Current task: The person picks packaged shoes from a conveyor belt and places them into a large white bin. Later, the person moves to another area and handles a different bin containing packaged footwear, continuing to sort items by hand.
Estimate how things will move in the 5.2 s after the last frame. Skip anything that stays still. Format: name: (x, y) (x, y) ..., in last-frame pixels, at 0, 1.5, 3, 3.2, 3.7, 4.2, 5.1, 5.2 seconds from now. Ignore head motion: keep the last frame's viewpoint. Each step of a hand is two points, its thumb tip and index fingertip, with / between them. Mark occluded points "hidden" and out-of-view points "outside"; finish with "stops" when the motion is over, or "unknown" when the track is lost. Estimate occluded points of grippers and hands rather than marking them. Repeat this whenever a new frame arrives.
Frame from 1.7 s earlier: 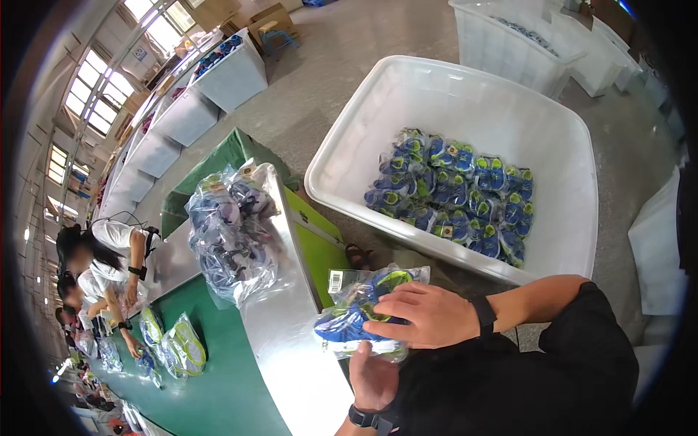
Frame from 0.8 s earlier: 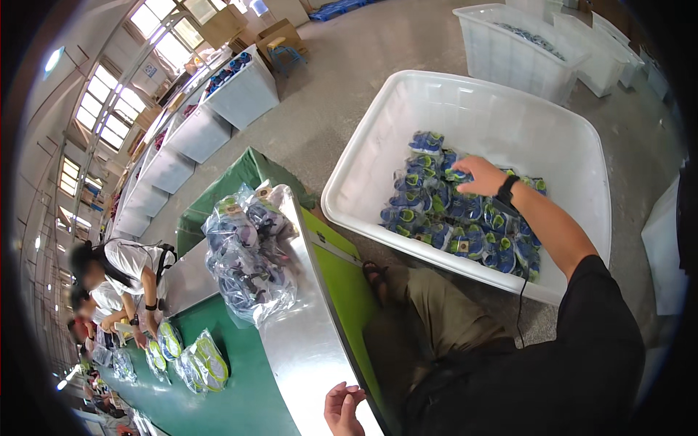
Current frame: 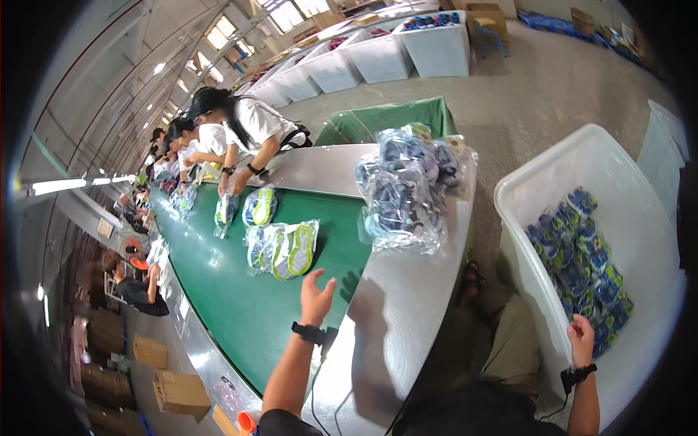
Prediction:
bagged blue and green shoes: (263, 249) (341, 299) (406, 342) (440, 347) (471, 365) (581, 302) (594, 236) (594, 236)
left hand: (333, 281)/(321, 272) (338, 331)/(322, 324) (385, 330)/(406, 325) (427, 339)/(445, 336) (472, 356)/(481, 355) (433, 355)/(434, 346) (361, 358)/(361, 347) (356, 348)/(355, 336)
right hand: (570, 331)/(576, 317) (572, 320)/(574, 314) (447, 379)/(447, 333) (488, 372)/(490, 343) (531, 380)/(531, 353) (614, 326)/(622, 305) (604, 279)/(611, 261) (593, 301)/(599, 282)

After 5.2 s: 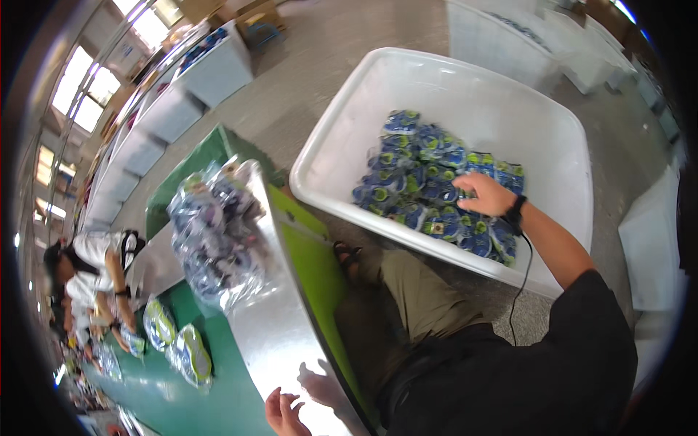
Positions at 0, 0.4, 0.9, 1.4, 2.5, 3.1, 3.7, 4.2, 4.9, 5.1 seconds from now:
bagged blue and green shoes: (191, 355) (191, 355) (204, 348) (250, 362) (380, 323) (429, 164) (423, 168) stops
bagged blue and green shoes: (159, 324) (159, 324) (159, 324) (159, 324) (159, 324) (159, 324) (159, 324) (159, 324) (191, 313) (193, 327)
left hand: (282, 399)/(276, 390) (233, 367)/(223, 363) (199, 364)/(201, 370) (248, 394)/(231, 386) (359, 357)/(343, 333) (348, 378)/(335, 363) (307, 367)/(295, 354) (215, 341)/(208, 339) (188, 327)/(190, 326) (211, 349)/(195, 349)
right hand: (463, 206)/(457, 185) (457, 246)/(452, 230) (456, 240)/(455, 230) (453, 241)/(453, 231) (391, 354)/(373, 342) (461, 212)/(452, 186) (446, 235)/(442, 225) (455, 228)/(452, 222) (460, 229)/(459, 226) (454, 229)/(454, 226)

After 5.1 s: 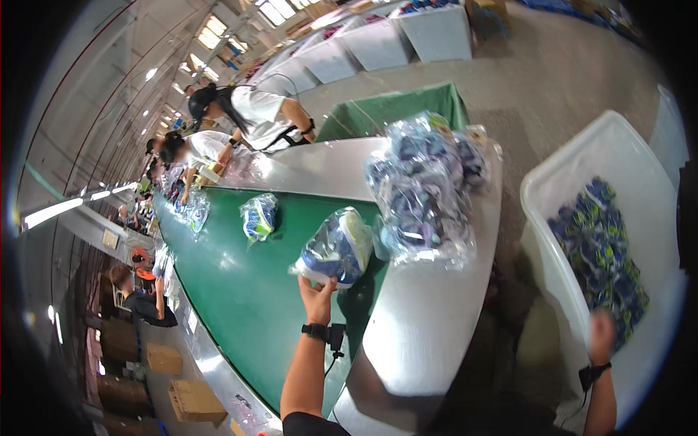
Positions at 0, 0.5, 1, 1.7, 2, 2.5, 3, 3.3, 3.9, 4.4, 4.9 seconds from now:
bagged blue and green shoes: (336, 250) (370, 288) (420, 324) (590, 332) (634, 299) (590, 273) stops
left hand: (334, 279)/(315, 267) (354, 302)/(333, 293) (399, 350)/(375, 321) (515, 391)/(517, 354) (455, 379)/(455, 362) (434, 379)/(435, 366) (431, 364)/(434, 350) stops
right hand: (596, 320)/(597, 317) (592, 315)/(592, 314) (561, 348)/(571, 328) (584, 367)/(597, 341) (633, 325)/(644, 296) (595, 320)/(599, 302) (586, 319)/(588, 311) stops

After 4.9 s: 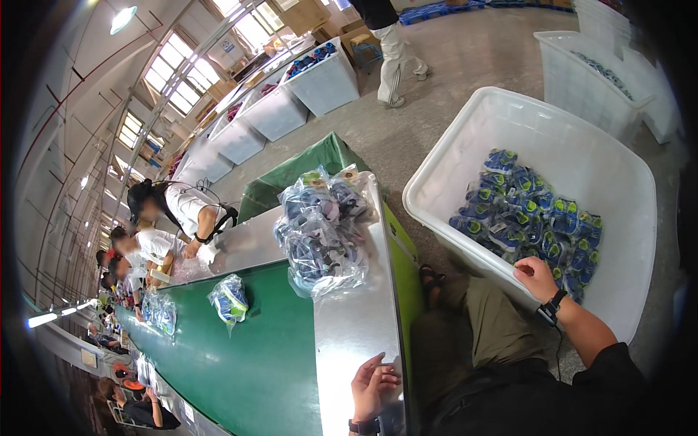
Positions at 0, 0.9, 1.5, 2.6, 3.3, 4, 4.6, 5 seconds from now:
right hand: (516, 274)/(519, 266) (524, 266)/(523, 261) stops

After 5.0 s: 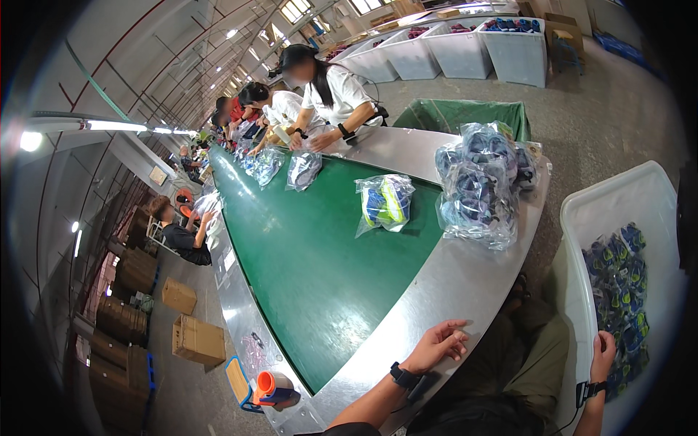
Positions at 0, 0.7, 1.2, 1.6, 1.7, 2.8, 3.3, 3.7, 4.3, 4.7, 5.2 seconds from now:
bagged blue and green shoes: (385, 203) (385, 203) (385, 203) (386, 207) (389, 213) (423, 280) (530, 324) (603, 345) (643, 320) (629, 299) hidden
right hand: (599, 338)/(600, 336) (597, 341)/(599, 337) (586, 343)/(592, 340) (587, 342)/(593, 340) (587, 341)/(593, 340) (592, 339)/(596, 336) (548, 374)/(571, 340) (544, 394)/(574, 355) (633, 352)/(652, 326) (618, 328)/(633, 303) (587, 354)/(593, 343)

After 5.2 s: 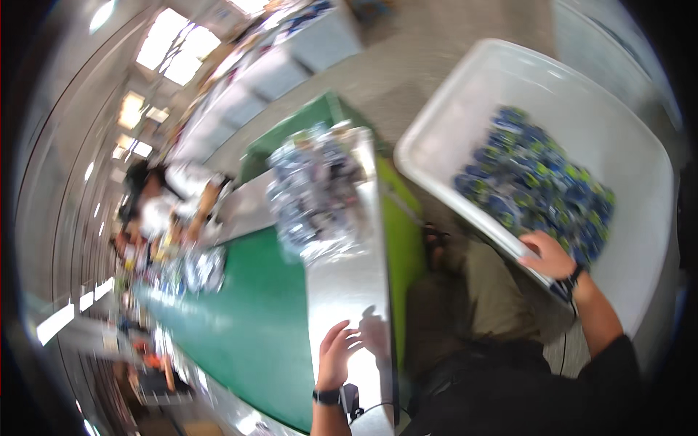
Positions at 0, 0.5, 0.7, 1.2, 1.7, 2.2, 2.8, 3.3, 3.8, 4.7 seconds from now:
right hand: (523, 260)/(524, 245) (543, 224)/(539, 232) stops

